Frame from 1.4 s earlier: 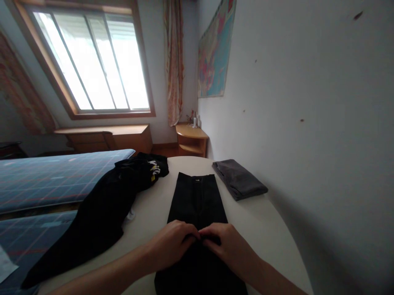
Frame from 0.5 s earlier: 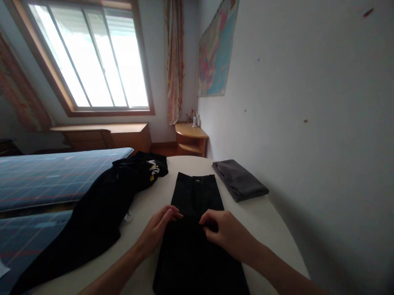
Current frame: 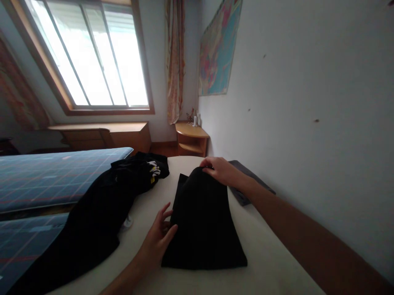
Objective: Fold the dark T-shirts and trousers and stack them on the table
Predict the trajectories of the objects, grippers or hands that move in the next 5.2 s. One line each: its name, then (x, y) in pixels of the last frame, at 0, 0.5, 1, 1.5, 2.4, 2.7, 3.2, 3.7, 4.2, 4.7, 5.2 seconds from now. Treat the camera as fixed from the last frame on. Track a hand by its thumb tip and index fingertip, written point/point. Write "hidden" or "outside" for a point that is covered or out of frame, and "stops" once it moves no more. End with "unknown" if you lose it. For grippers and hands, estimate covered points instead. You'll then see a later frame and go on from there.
black trousers: (203, 220) (205, 212) (204, 214) (199, 214) (204, 247) (206, 250) stops
left hand: (176, 221)/(170, 204) (177, 230)/(180, 211) (181, 226)/(178, 211) (172, 227)/(171, 211) (172, 269)/(175, 229) (176, 235)/(174, 221) (188, 209)/(183, 202) (189, 213)/(191, 206) (182, 204)/(180, 193) (182, 203)/(182, 191) (190, 216)/(195, 203)
right hand: (204, 170)/(200, 169) (201, 168)/(198, 167) (211, 179)/(210, 171) (228, 239)/(225, 219) outside/(246, 290) (243, 269)/(240, 267) (220, 201)/(222, 202) (221, 210)/(224, 208) (220, 201)/(219, 199) (214, 203)/(211, 194) (200, 237)/(196, 211)

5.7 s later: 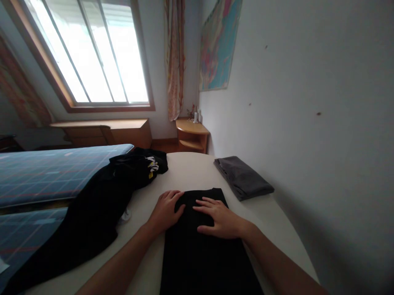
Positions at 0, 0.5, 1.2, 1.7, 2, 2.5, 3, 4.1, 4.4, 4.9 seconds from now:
black trousers: (203, 243) (202, 247) (203, 247) (203, 236) (203, 235) (203, 236) (203, 235) (201, 223) (200, 214) (202, 225)
left hand: (182, 205)/(185, 194) (180, 207)/(181, 202) (178, 208)/(177, 205) (176, 189)/(179, 187) (177, 189)/(178, 181) (196, 241)/(200, 217) (175, 212)/(178, 209) (179, 182)/(178, 180) (178, 176)/(178, 172) (179, 194)/(178, 191)
right hand: (198, 234)/(192, 209) (212, 206)/(211, 197) (219, 209)/(217, 197) (218, 187)/(216, 181) (217, 189)/(212, 178) (212, 246)/(206, 218) (221, 219)/(216, 215) (217, 178)/(215, 174) (222, 171)/(219, 168) (229, 195)/(225, 184)

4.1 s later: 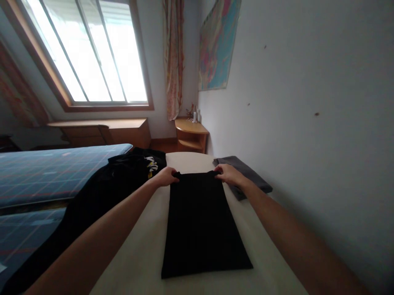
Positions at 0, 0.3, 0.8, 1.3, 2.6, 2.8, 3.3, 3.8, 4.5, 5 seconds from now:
black trousers: (201, 223) (200, 214) (202, 224) (204, 238) (202, 229) (199, 210) (198, 204) (200, 207) (199, 214) (195, 239)
left hand: (179, 182)/(178, 180) (178, 176)/(178, 172) (178, 194)/(178, 191) (176, 251)/(178, 243) (164, 216)/(170, 207) (166, 211)/(171, 202) (170, 208)/(172, 202) (168, 210)/(177, 199) (165, 208)/(173, 204) (187, 236)/(195, 212)
right hand: (216, 177)/(214, 174) (221, 170)/(219, 168) (228, 194)/(224, 184) (242, 236)/(231, 233) (206, 247)/(194, 228) (215, 219)/(200, 207) (201, 230)/(193, 219) (201, 237)/(194, 233) (203, 246)/(194, 223) (199, 231)/(191, 211)

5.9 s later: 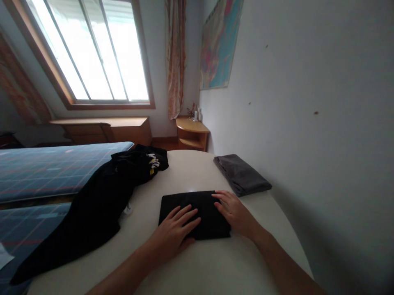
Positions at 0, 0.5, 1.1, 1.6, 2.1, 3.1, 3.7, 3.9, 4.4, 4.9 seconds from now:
black trousers: (195, 215) (187, 204) (187, 204) (187, 205) (187, 206) (196, 224) (196, 236) (196, 238) (202, 240) (206, 223)
left hand: (191, 238)/(202, 221) (186, 218)/(193, 209) (186, 221)/(192, 209) (186, 217)/(191, 212) (186, 221)/(194, 208) (196, 267)/(206, 261) (192, 231)/(193, 208) (188, 227)/(188, 207) (207, 285)/(216, 265) (184, 225)/(191, 229)
right hand: (215, 204)/(211, 197) (216, 212)/(210, 210) (213, 212)/(205, 208) (208, 214)/(202, 214) (206, 216)/(199, 216) (204, 221)/(211, 234) (194, 225)/(191, 204) (201, 217)/(199, 202) (204, 214)/(203, 208) (216, 206)/(222, 210)

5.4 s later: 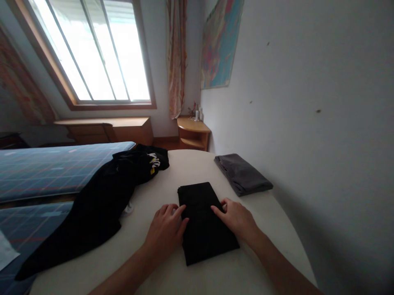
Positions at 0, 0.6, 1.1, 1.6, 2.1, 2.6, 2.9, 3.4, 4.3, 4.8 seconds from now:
black trousers: (204, 221) (205, 219) (213, 206) (226, 174) (240, 160) (241, 168) (242, 165) (240, 168) stops
right hand: (213, 206)/(220, 208) (214, 201)/(215, 194) (221, 190)/(214, 182) (228, 162)/(221, 155) (242, 149)/(237, 143) (244, 159)/(245, 161) (248, 159)/(248, 160) (241, 162)/(245, 158) (222, 172)/(225, 162) (208, 194)/(209, 182)

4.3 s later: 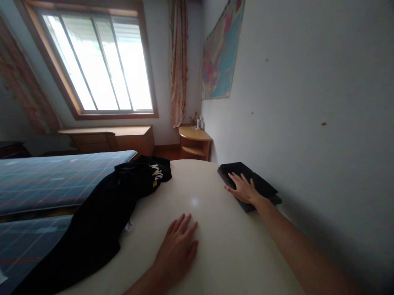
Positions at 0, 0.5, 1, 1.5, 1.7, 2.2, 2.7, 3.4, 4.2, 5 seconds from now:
black T-shirt with white and yellow print: (152, 172) (152, 172) (152, 172) (156, 173) (168, 184) (178, 203) (191, 205) (192, 209) (201, 216) (195, 221)
left hand: (193, 242)/(198, 223) (189, 237)/(195, 222) (156, 192)/(158, 181) (173, 188)/(177, 174) (193, 204)/(202, 191) (193, 223)/(201, 213) (185, 211)/(186, 206) (186, 234)/(189, 207) (186, 208)/(180, 212) (169, 208)/(170, 206)
right hand: (226, 185)/(229, 174) (213, 210)/(213, 196) (211, 215)/(209, 203) (212, 216)/(209, 203) (212, 216)/(211, 198) (212, 214)/(209, 211) (233, 205)/(226, 193) (225, 204)/(218, 202) (233, 198)/(230, 194) (224, 234)/(217, 208)

